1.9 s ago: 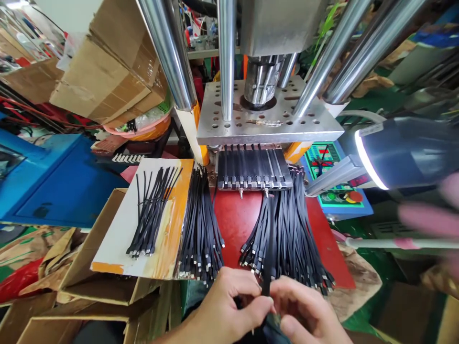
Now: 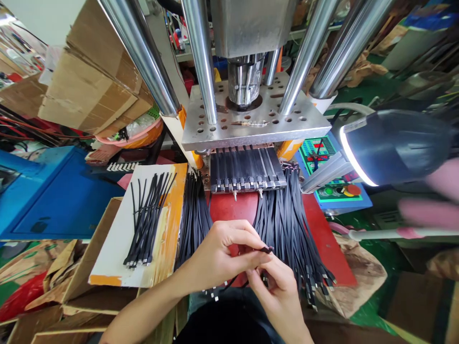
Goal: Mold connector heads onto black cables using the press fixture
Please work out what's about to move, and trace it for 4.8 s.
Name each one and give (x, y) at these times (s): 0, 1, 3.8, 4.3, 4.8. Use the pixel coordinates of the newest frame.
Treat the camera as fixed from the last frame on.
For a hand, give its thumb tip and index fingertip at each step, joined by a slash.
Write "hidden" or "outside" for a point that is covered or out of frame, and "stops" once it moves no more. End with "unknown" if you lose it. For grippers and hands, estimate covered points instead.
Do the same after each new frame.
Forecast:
pair of flat black cables: (263, 266) (268, 161) hidden hidden hidden
left hand: (280, 254)/(273, 259) (264, 191)/(271, 183) (209, 277)/(211, 302) (210, 307)/(211, 310) (171, 274)/(179, 271)
right hand: (248, 264)/(253, 286) (263, 156)/(273, 166) (299, 278)/(307, 282) unknown

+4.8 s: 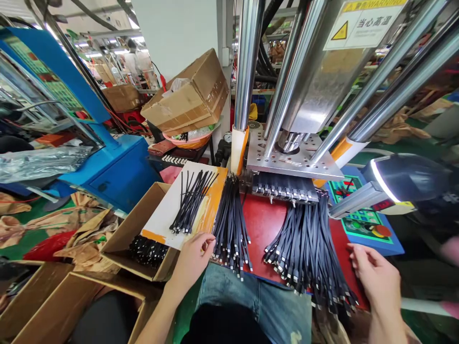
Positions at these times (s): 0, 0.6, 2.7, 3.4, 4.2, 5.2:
left hand: (213, 240)/(216, 242) (205, 241)/(214, 236) (207, 239)/(219, 234) (208, 242)/(221, 231) (226, 250)/(225, 239) (235, 262)/(222, 244)
right hand: (350, 243)/(346, 246) (350, 248)/(343, 247) (348, 251)/(351, 252) (345, 250)/(350, 252) (350, 249)/(355, 251) (347, 246)/(352, 248)

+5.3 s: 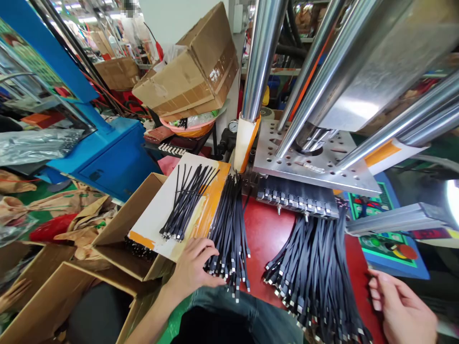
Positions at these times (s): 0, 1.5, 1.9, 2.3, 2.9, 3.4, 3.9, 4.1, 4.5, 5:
bunch of molded black cables: hidden hidden hidden hidden (313, 242) (285, 287) (280, 335) (264, 317) (256, 334) (181, 212)
black plastic molding runner: hidden hidden hidden hidden (353, 266) (309, 312) outside hidden hidden hidden
left hand: (229, 281)/(217, 256) (210, 240)/(213, 249) (211, 245)/(214, 253) (210, 245)/(214, 253) (244, 252)/(251, 231) outside/(307, 320) outside outside outside (162, 246)/(174, 236)
right hand: (367, 272)/(369, 273) (302, 218)/(287, 203) (289, 190)/(276, 184) (290, 153)/(295, 144) (382, 291)/(363, 284) (330, 318)/(320, 325) outside/(447, 334) outside outside/(245, 308) (172, 184)/(183, 194)

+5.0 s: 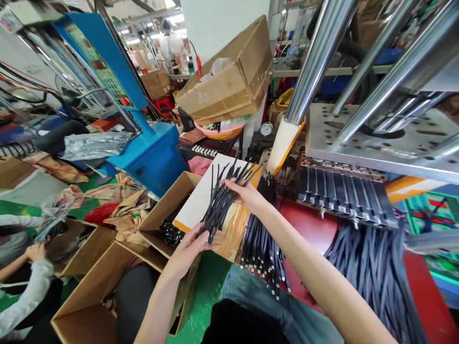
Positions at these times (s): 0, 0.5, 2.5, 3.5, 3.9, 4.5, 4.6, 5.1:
bunch of molded black cables: (219, 205) (228, 192) stops
pair of flat black cables: hidden hidden (357, 303) (355, 267) (318, 229) (317, 177) (315, 178) (314, 180)
left hand: (212, 232)/(215, 226) (239, 266)/(241, 258) (359, 314)/outside (381, 259)/(369, 264) (333, 186)/(327, 194) (303, 197)/(315, 193) (302, 199)/(314, 194) (307, 209)/(315, 192)
right hand: (219, 178)/(225, 189) (283, 299)/(290, 310) unknown

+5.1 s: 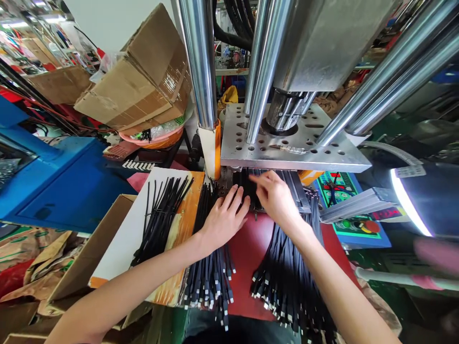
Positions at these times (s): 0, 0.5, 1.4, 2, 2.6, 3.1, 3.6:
pair of flat black cables: hidden hidden hidden (272, 301) (271, 293) (273, 304) (265, 294)
left hand: (245, 217)/(248, 198) (247, 181)/(246, 169) (217, 246)/(210, 263) outside (278, 309)/(271, 272) (271, 266)/(280, 273) (295, 291)/(276, 293)
right hand: (256, 187)/(247, 181) (254, 170)/(247, 167) (311, 275)/(310, 285) (277, 305)/(268, 317) (262, 309)/(261, 321) (279, 293)/(266, 289) (262, 294)/(256, 307)

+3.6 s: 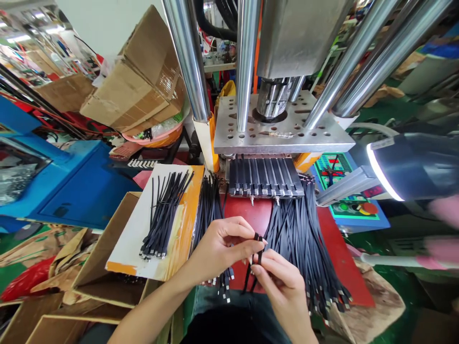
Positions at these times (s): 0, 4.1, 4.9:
left hand: (274, 248)/(262, 257) (261, 298)/(255, 317) (281, 265)/(268, 265)
right hand: (254, 263)/(249, 274) (258, 263)/(256, 282) (260, 272)/(255, 290)

